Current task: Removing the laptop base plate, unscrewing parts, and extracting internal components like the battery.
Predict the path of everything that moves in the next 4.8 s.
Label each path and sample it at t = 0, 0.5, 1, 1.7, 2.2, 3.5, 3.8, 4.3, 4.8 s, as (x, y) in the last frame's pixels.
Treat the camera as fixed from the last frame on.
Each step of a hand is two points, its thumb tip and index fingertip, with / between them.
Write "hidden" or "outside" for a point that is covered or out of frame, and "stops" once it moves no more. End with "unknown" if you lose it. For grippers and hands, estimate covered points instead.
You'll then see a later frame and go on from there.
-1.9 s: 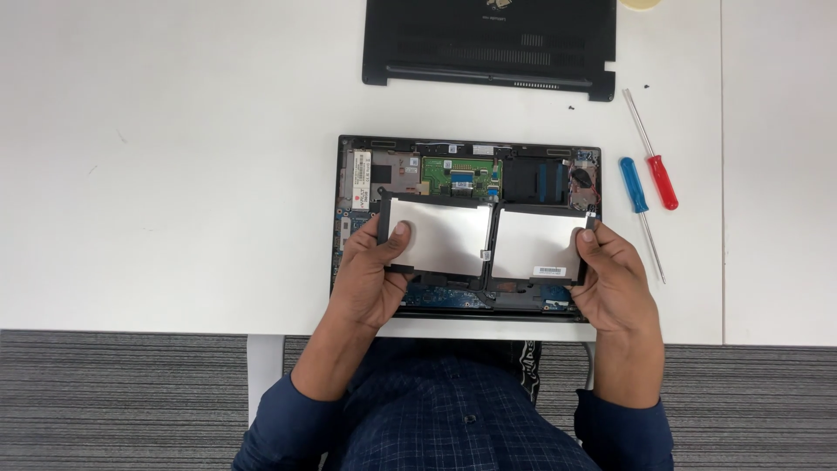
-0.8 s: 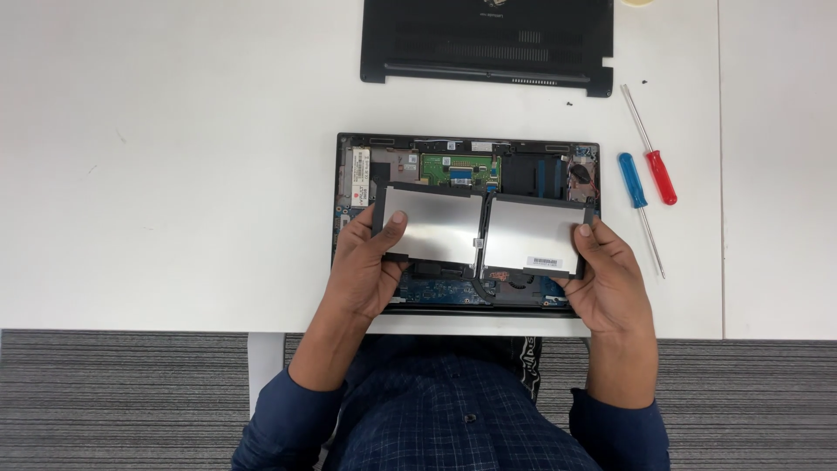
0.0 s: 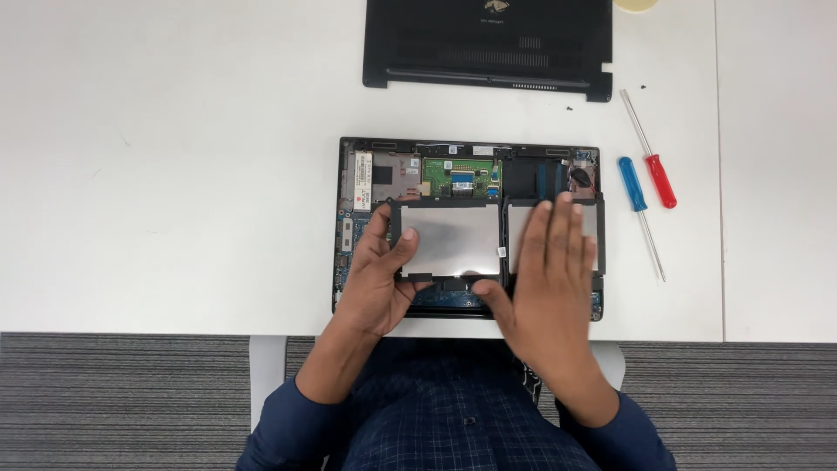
black laptop battery: (498, 242) (491, 239) (490, 238) (498, 242) (512, 233) (502, 220) (495, 207) (492, 222) (485, 233)
left hand: (413, 228)/(414, 201) (393, 226)/(405, 207) (399, 224)/(410, 204) (410, 231)/(413, 202) (409, 239)/(397, 201) (393, 211)/(425, 198) (399, 214)/(420, 201) (418, 231)/(415, 210) (443, 238)/(403, 206)
right hand: (477, 277)/(549, 210) (432, 302)/(477, 207) (398, 326)/(429, 224) (581, 229)/(605, 190) (616, 226)/(583, 226) (418, 257)/(460, 175) (455, 252)/(496, 175) (571, 228)/(569, 212) (554, 238)/(558, 218)

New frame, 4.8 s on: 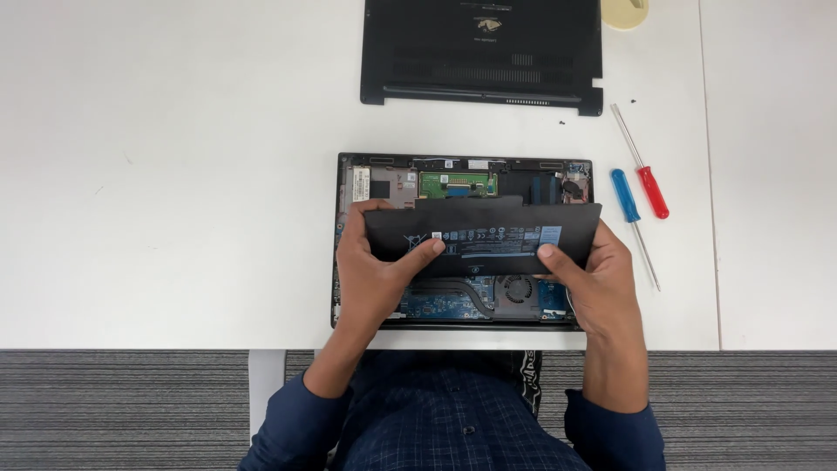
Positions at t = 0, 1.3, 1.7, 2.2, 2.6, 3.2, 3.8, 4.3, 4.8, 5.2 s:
black laptop battery: (481, 237) (514, 172) (550, 157) (555, 176) (610, 188) (611, 196) (608, 191) (610, 185) (575, 154) (556, 154)
left hand: (440, 242)/(399, 210) (433, 163)/(423, 132) (488, 133)/(485, 85) (521, 122)/(517, 77) (453, 216)/(420, 130) (402, 251)/(334, 188) (368, 181)/(345, 152) (348, 188)/(339, 157) (357, 208)/(340, 179) (336, 214)/(341, 185)
right hand: (549, 242)/(553, 222) (573, 222)/(591, 153) (568, 237)/(627, 136) (533, 260)/(611, 173) (567, 244)/(655, 211) (567, 243)/(656, 225) (560, 242)/(654, 216) (564, 240)/(652, 210) (561, 222)/(633, 158) (560, 219)/(610, 145)

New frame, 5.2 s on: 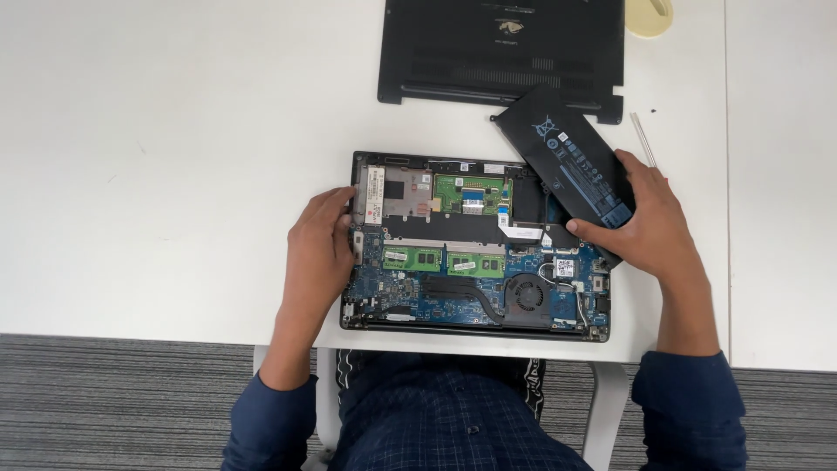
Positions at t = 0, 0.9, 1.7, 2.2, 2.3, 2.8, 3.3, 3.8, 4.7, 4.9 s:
blue-handled screwdriver: (670, 220) (670, 220) (671, 207) (763, 259) (667, 259) (557, 205) (541, 232) (462, 272) (454, 233) (462, 228)
left hand: (345, 216)/(351, 188) (344, 225)/(354, 195) (397, 248)/(388, 216) (418, 256)/(419, 232) (419, 251)/(423, 228) (409, 247)/(419, 230) (350, 231)/(356, 210) (365, 263)/(384, 249) (361, 220)/(345, 215) (382, 215)/(350, 215)
right hand: (570, 229)/(625, 155) (677, 226)/(688, 223) (657, 221)/(667, 217) (714, 244)/(697, 253) (625, 244)/(614, 250) (573, 213)/(572, 211) (552, 232)/(551, 225) (504, 255)/(506, 239) (552, 220)/(554, 214) (539, 218)/(544, 215)

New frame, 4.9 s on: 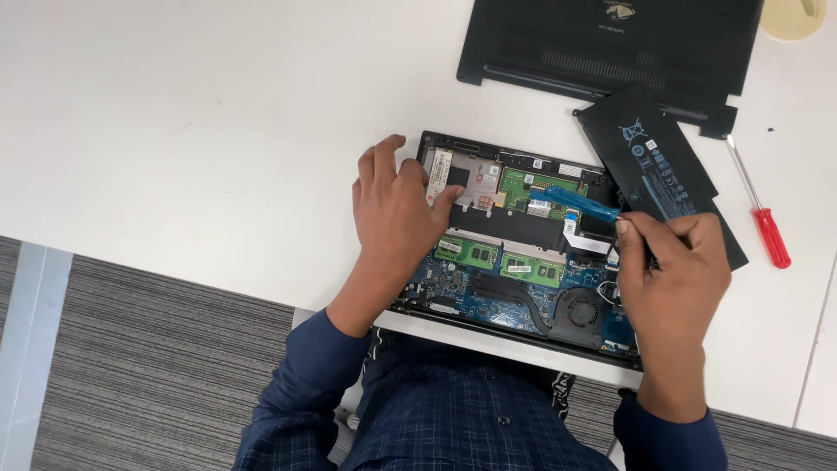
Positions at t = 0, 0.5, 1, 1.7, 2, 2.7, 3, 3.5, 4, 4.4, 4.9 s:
blue-handled screwdriver: (625, 220) (622, 222) (631, 218) (635, 181) (642, 164) (640, 158) (635, 158) (617, 162) (672, 145) (696, 148) (607, 167)
left hand: (454, 192)/(423, 187) (439, 185)/(420, 187) (413, 195)/(422, 186) (418, 198)/(423, 185) (417, 195)/(424, 186) (426, 173)/(422, 171) (437, 180)/(420, 177) (433, 163)/(425, 166) (428, 165)/(427, 160) (441, 187)/(431, 166) (462, 218)/(460, 194)
right hand: (624, 223)/(630, 221) (617, 224)/(622, 219) (625, 218)/(630, 223) (630, 187)/(641, 186) (639, 168)/(649, 170) (637, 166)/(648, 166) (635, 165)/(645, 165) (618, 164)/(623, 162) (673, 144)/(660, 143) (694, 152)/(676, 153) (603, 172)/(606, 168)

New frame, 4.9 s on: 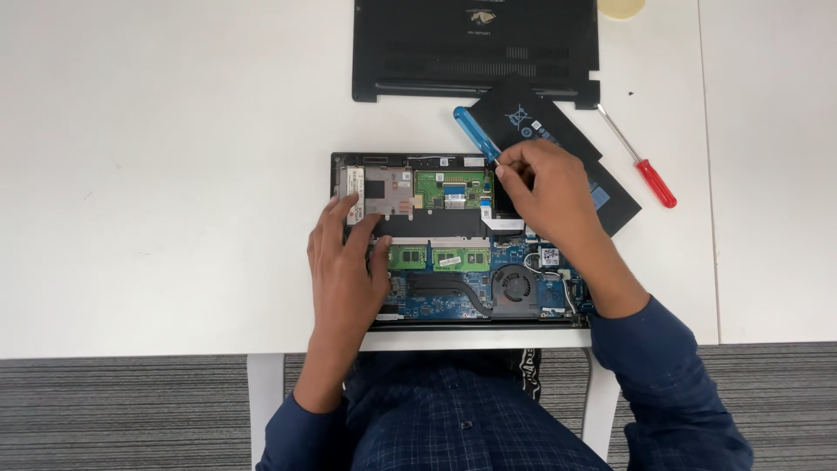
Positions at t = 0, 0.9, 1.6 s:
blue-handled screwdriver: (502, 164) (542, 198) (499, 257)
left hand: (383, 241)/(375, 219) (417, 249)/(420, 233) (454, 264)/(456, 251)
right hand: (501, 169)/(503, 164) (516, 209)/(534, 191) (499, 270)/(534, 217)

